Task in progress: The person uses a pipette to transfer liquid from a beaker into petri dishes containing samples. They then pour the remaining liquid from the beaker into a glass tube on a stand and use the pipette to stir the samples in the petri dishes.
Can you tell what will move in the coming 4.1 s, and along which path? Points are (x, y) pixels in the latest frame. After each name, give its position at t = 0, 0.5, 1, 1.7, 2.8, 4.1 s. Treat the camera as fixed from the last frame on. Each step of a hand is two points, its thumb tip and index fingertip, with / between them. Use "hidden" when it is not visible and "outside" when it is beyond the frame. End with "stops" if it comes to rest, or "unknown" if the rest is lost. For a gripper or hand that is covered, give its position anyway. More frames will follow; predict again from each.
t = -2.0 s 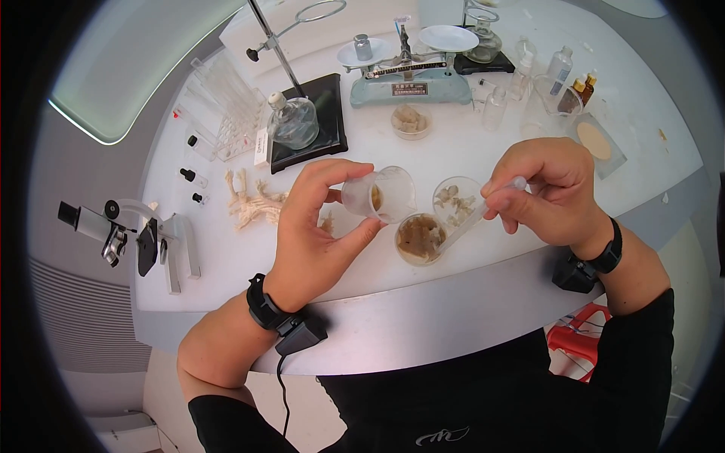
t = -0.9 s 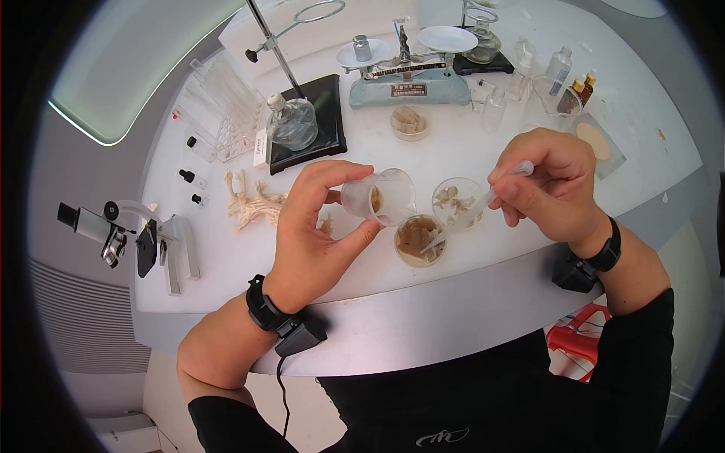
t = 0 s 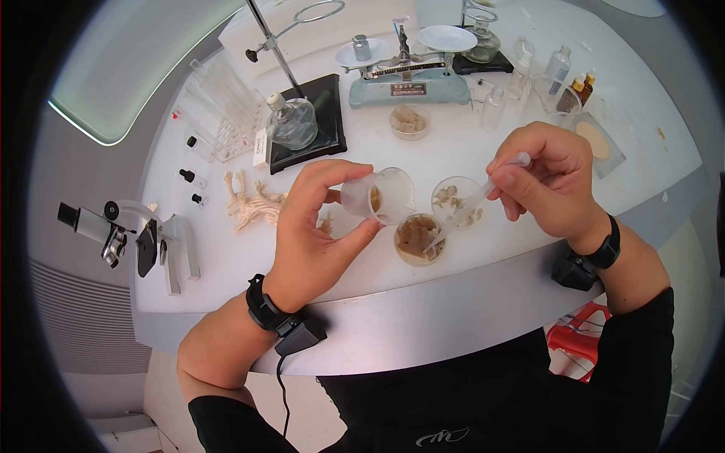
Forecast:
clear plastic beaker: (378, 194) (378, 196) (381, 207) (382, 208) (381, 206) (375, 193)
translucent plastic pipette: (477, 200) (478, 194) (445, 197) (445, 200) (443, 197) (471, 199)
right hand: (501, 178)/(499, 171) (508, 171)/(500, 163) (478, 198)/(471, 187) (474, 205)/(470, 193) (473, 209)/(466, 188) (495, 189)/(491, 174)

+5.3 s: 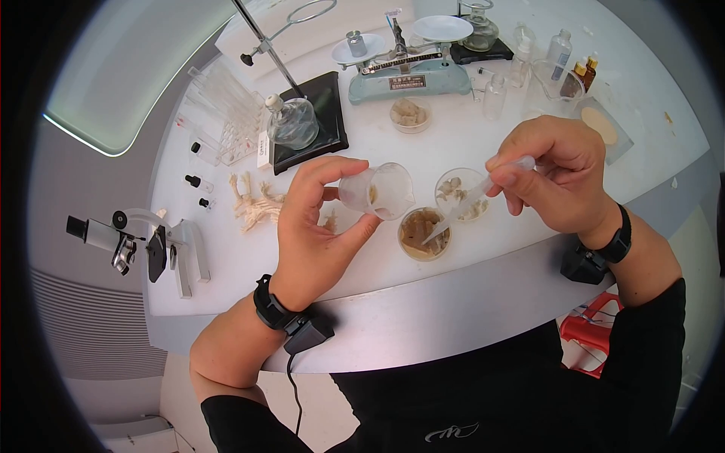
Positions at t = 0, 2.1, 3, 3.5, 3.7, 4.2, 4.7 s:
translucent plastic pipette: (477, 197) (444, 188) (475, 180) (488, 186) (488, 186) (484, 190) (483, 183)
right hand: (499, 175)/(500, 171) (472, 197)/(467, 177) (501, 171)/(495, 145) (515, 164)/(509, 156) (513, 160)/(511, 157) (506, 164)/(503, 161) (511, 157)/(508, 151)

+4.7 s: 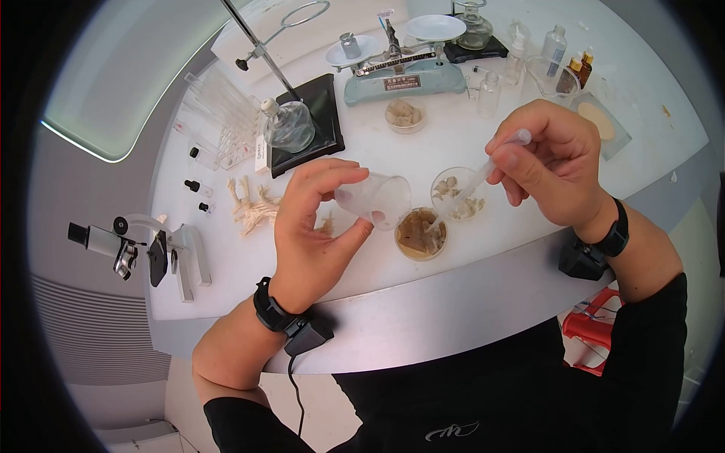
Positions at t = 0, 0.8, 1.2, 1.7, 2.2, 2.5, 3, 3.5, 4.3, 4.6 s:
clear plastic beaker: (373, 199) (379, 205) (380, 206) (374, 200) (369, 194) (368, 188) (355, 187) stops
translucent plastic pipette: (477, 182) (448, 177) (441, 193) (440, 190) (472, 185) (469, 195) (457, 191) stops
right hand: (505, 155)/(502, 150) (480, 181)/(470, 156) (476, 197)/(468, 188) (472, 195)/(465, 185) (504, 164)/(495, 152) (493, 172)/(490, 165) (489, 173)/(484, 161) (484, 174)/(481, 170) (483, 170)/(479, 176) (482, 167)/(479, 175)

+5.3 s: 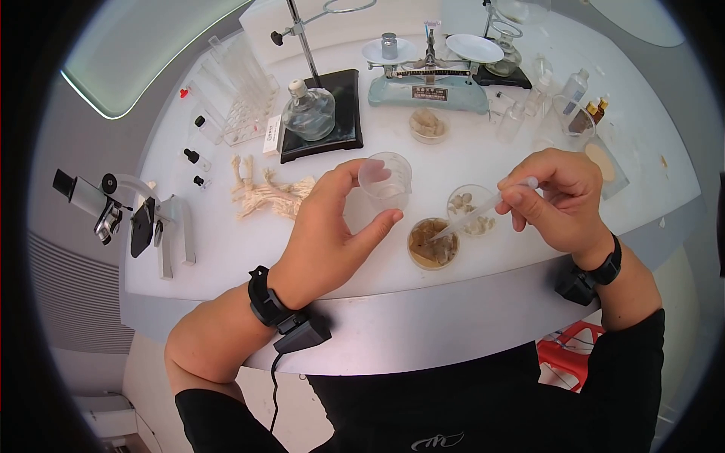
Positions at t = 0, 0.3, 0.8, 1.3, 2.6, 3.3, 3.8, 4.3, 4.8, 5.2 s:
clear plastic beaker: (379, 189) (379, 189) (379, 191) (379, 190) hidden (380, 190) (379, 191) (380, 191) (384, 195) (391, 206)
translucent plastic pipette: (484, 210) (483, 207) (484, 203) (484, 202) (485, 200) (487, 199) (486, 200) (487, 200) (496, 187) (485, 183)
right hand: (510, 193)/(507, 193) (507, 194)/(506, 189) (505, 190)/(505, 183) (505, 191)/(504, 180) (504, 192)/(502, 175) (507, 189)/(501, 173) (508, 190)/(500, 172) (507, 194)/(500, 172) (531, 167)/(519, 152) (521, 174)/(512, 154)

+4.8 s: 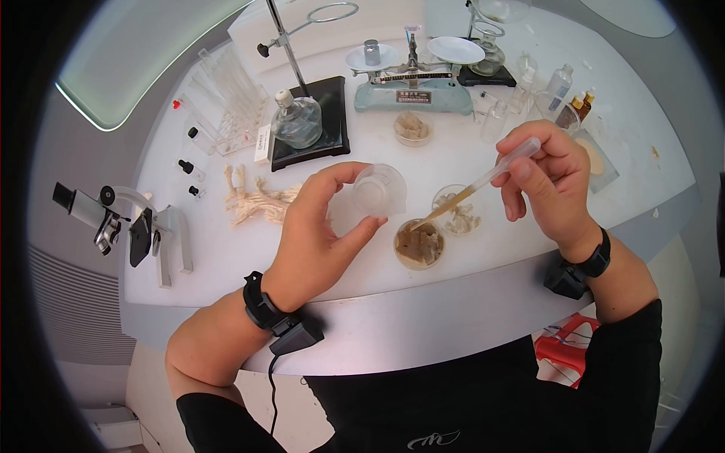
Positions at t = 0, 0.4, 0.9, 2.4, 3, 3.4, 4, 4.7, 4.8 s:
translucent plastic pipette: (476, 186) (465, 183) (459, 199) (473, 181) (464, 214) (467, 220) (468, 233) (465, 223) (466, 223)
right hand: (510, 165)/(498, 151) (500, 172)/(491, 153) (496, 187)/(487, 178) (510, 166)/(502, 153) (488, 202)/(484, 189) (487, 212)/(486, 198) (486, 220)/(484, 216) (484, 216)/(483, 205) (483, 215)/(482, 203)

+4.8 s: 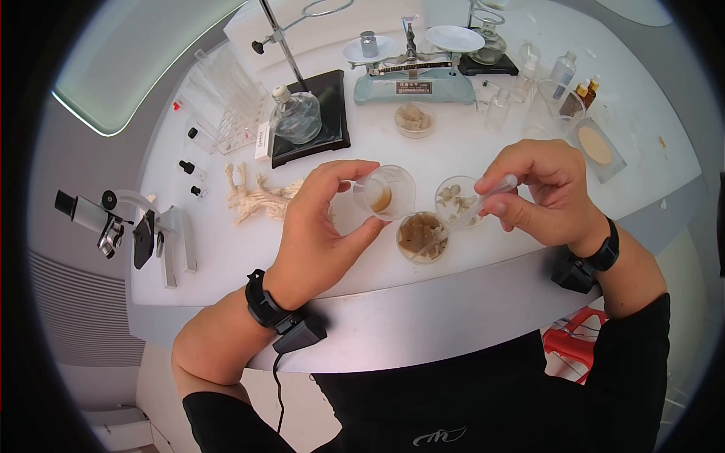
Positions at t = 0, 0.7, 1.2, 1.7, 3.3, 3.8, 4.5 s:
translucent plastic pipette: (469, 215) (469, 210) (478, 170) (465, 185) (461, 214) (461, 216) (460, 209)
right hand: (486, 206)/(485, 194) (486, 206)/(481, 186) (518, 150)/(504, 136) (501, 170)/(492, 159) (482, 211)/(478, 200) (484, 207)/(478, 202) (478, 213)/(475, 193)

